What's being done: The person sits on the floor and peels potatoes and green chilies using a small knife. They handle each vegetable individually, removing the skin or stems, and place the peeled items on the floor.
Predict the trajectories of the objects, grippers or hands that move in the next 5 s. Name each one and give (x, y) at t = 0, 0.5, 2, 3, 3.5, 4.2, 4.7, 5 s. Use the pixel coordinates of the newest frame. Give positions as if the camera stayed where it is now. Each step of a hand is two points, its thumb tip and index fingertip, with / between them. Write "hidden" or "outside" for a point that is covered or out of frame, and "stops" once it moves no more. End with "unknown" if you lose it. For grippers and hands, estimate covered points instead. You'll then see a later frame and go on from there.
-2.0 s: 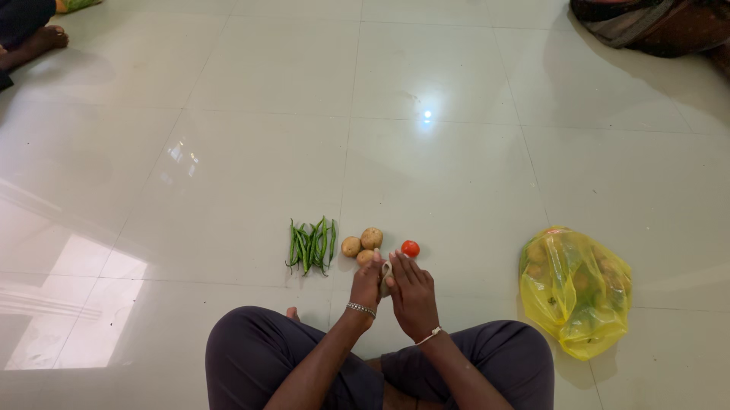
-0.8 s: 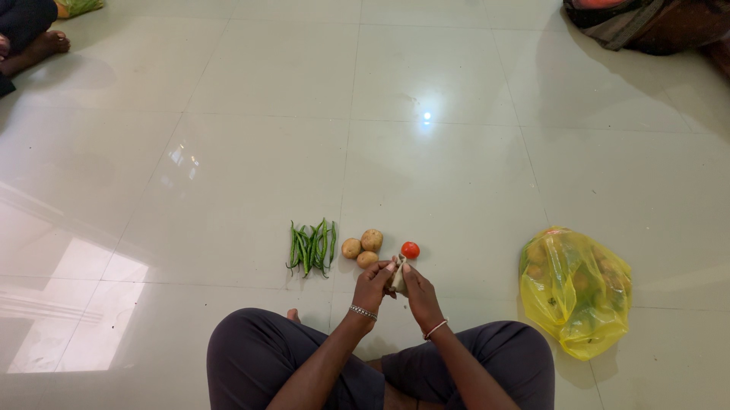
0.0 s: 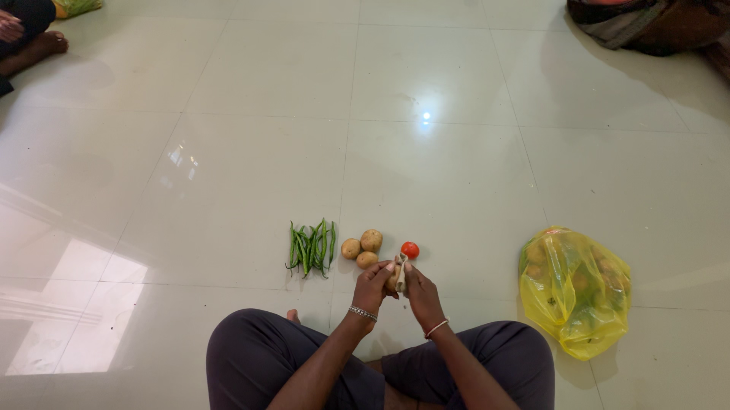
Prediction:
beige cloth: (401, 276) (387, 280) (387, 272) (396, 279) (388, 276) (398, 277) (392, 278) (402, 277)
left hand: (389, 264)/(398, 265) (380, 263)/(391, 267) (380, 256)/(382, 262) (391, 266)/(399, 266) (381, 261)/(378, 260) (389, 263)/(384, 262) (388, 264)/(395, 260) (397, 266)/(405, 266)
right hand: (408, 264)/(396, 269) (389, 278)/(391, 254) (386, 281)/(392, 256) (404, 268)/(399, 258) (392, 275)/(392, 256) (406, 268)/(395, 262) (398, 270)/(398, 253) (410, 264)/(404, 259)

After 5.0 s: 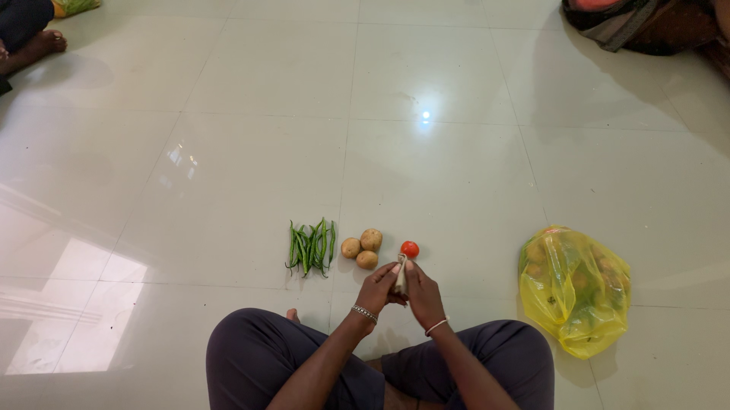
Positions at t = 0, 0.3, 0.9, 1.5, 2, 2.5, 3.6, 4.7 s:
beige cloth: (401, 277) (403, 277) (385, 273) (393, 276) (388, 272) (402, 268) (398, 268) (392, 270)
left hand: (396, 266)/(404, 266) (398, 267)/(407, 269) (378, 258)/(384, 262) (387, 261)/(395, 263) (379, 256)/(386, 261) (386, 260)/(398, 262) (388, 265)/(393, 261) (386, 266)/(393, 267)
right hand: (410, 264)/(403, 259) (414, 262)/(407, 258) (386, 279)/(389, 259) (396, 273)/(398, 252) (391, 276)/(398, 251) (411, 264)/(395, 258) (406, 267)/(395, 266) (393, 276)/(397, 255)

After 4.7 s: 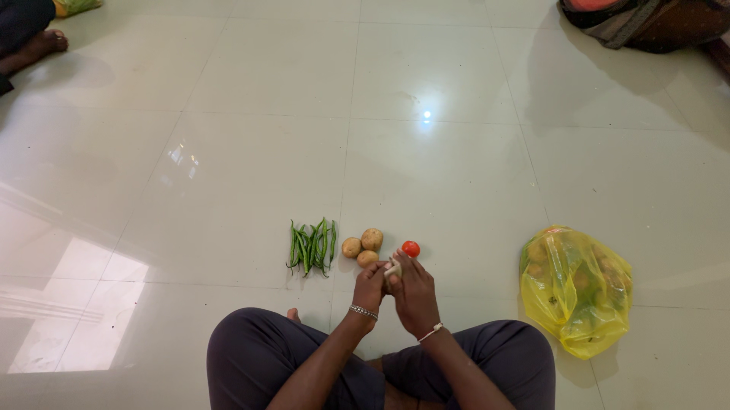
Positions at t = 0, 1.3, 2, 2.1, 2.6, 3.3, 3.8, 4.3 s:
beige cloth: (392, 270) (392, 276) (400, 272) (403, 268) (395, 266) (413, 282) (410, 282) (413, 288)
brown potato: hidden (383, 272) (395, 281) (396, 279) (382, 265) (365, 248) hidden hidden
left hand: (386, 265)/(394, 266) (373, 251)/(376, 263) (392, 265)/(396, 267) (397, 268)/(397, 266) (387, 263)/(396, 272) (379, 260)/(361, 241) (378, 259)/(363, 240) (381, 258)/(364, 235)
right hand: (393, 276)/(397, 254) (394, 278)/(390, 265) (406, 268)/(394, 262) (412, 267)/(395, 267) (396, 272)/(392, 259) (428, 266)/(412, 266) (424, 268)/(406, 269) (427, 274)/(410, 276)

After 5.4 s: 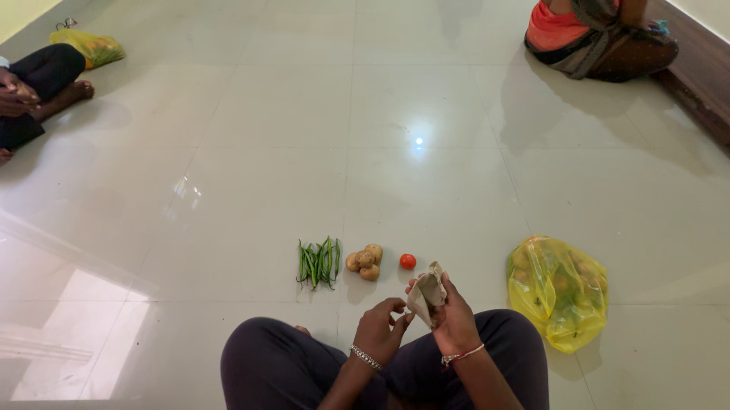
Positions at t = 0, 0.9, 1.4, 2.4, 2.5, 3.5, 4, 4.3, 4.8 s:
beige cloth: (427, 295) (425, 291) (417, 294) (386, 286) (391, 285) (535, 305) hidden hidden hidden
left hand: (411, 316)/(403, 306) (420, 309)/(410, 306) (396, 301)/(393, 302) (373, 279)/(383, 273) (375, 280)/(386, 273) (400, 299)/(402, 299) stops
right hand: (448, 276)/(422, 276) (436, 282)/(418, 275) (453, 277)/(444, 268) (394, 307)/(398, 288) (412, 293)/(414, 280) (551, 290)/(539, 284) (532, 294)/(544, 301) (525, 277)/(539, 279) (529, 278)/(540, 282)

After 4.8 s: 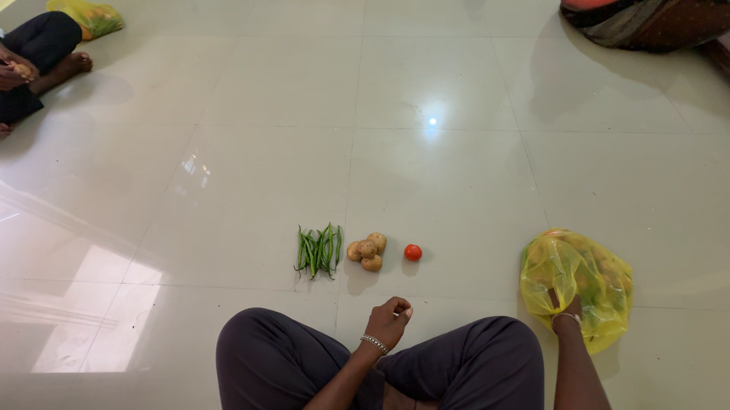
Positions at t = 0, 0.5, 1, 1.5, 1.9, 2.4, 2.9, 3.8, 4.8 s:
beige cloth: hidden (578, 322) (402, 294) (413, 274) (395, 274) (389, 279) (390, 278) (388, 271) (388, 272)
small pinkish onion: hidden (589, 297) (385, 271) (388, 279) (388, 279) hidden hidden hidden hidden
left hand: (410, 310)/(408, 308) (398, 295)/(394, 286) (386, 265)/(388, 264) (392, 273)/(391, 276) (390, 271)/(392, 275) (381, 267)/(390, 264) (382, 264)/(392, 268) (380, 260)/(390, 275) (383, 263)/(389, 263)
right hand: (545, 283)/(557, 287) (600, 294)/(588, 293) (397, 267)/(392, 273) (415, 271)/(418, 262) (398, 277)/(396, 264) (395, 274)/(394, 264) (393, 272)/(394, 262) (388, 276)/(389, 254) (389, 273)/(389, 253)

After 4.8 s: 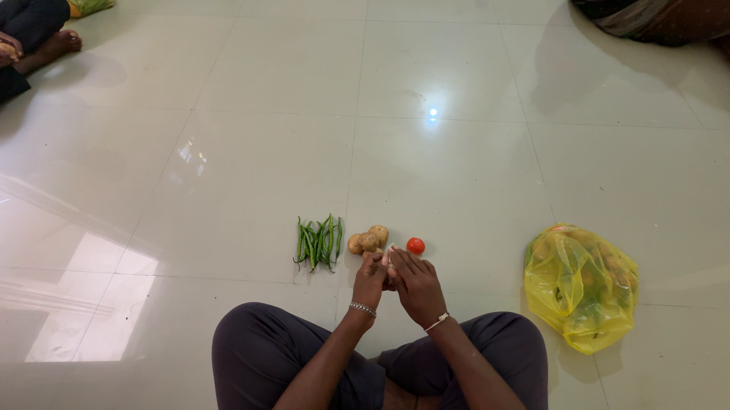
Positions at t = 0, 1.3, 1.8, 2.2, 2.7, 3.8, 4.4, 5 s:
left hand: (385, 257)/(390, 258) (383, 256)/(387, 262) (384, 257)/(391, 265) (388, 262)/(393, 267) (386, 263)/(394, 279) (380, 256)/(392, 264) (389, 259)/(395, 264) (388, 259)/(396, 270)
right hand: (391, 269)/(392, 248) (393, 268)/(392, 249) (403, 260)/(393, 252) (400, 266)/(399, 252) (403, 262)/(396, 254) (395, 269)/(395, 253) (400, 266)/(397, 251) (404, 264)/(396, 252)

